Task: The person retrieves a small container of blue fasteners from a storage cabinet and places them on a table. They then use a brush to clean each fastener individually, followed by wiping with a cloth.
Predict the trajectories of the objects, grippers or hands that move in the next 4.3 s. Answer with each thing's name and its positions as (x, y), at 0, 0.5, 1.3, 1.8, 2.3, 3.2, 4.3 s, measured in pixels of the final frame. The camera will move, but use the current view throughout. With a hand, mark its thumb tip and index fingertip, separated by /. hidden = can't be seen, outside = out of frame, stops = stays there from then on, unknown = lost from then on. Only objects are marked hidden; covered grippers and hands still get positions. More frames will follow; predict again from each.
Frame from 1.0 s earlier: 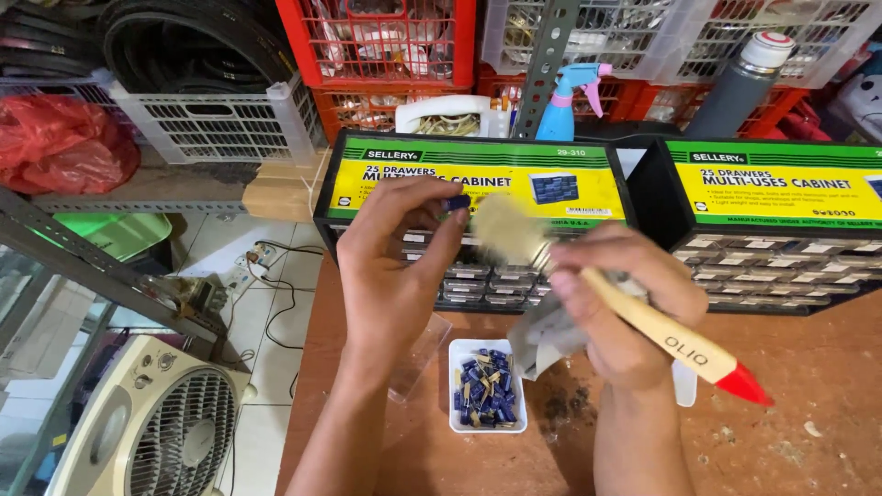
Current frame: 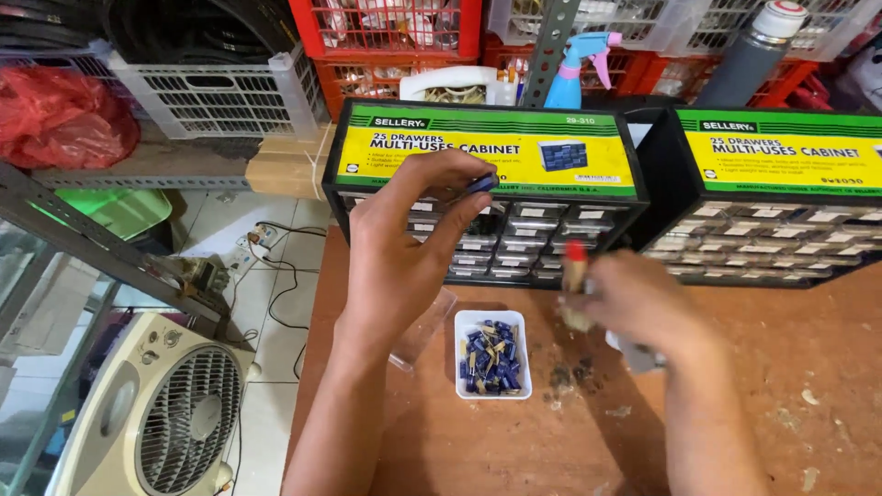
wooden brush with red tip: (576, 285) (537, 304) stops
grey cloth rag: (637, 353) (582, 315) (535, 275) (528, 291) (566, 276) (544, 263) (522, 273)
small blue fastener: (480, 183) (539, 225) (506, 225) (518, 258) (545, 252) (550, 219) (546, 210)
left hand: (485, 195)/(478, 166) (545, 252)/(552, 207) (495, 232)/(495, 220) (501, 257)/(511, 252) (532, 263)/(537, 242) (539, 230)/(542, 205) (539, 227)/(533, 196)
right hand: (569, 299)/(570, 303) (566, 310)/(549, 270) (602, 245)/(577, 214) (609, 276)/(555, 277) (583, 227)/(609, 228) (579, 218)/(600, 171) (550, 228)/(567, 187)

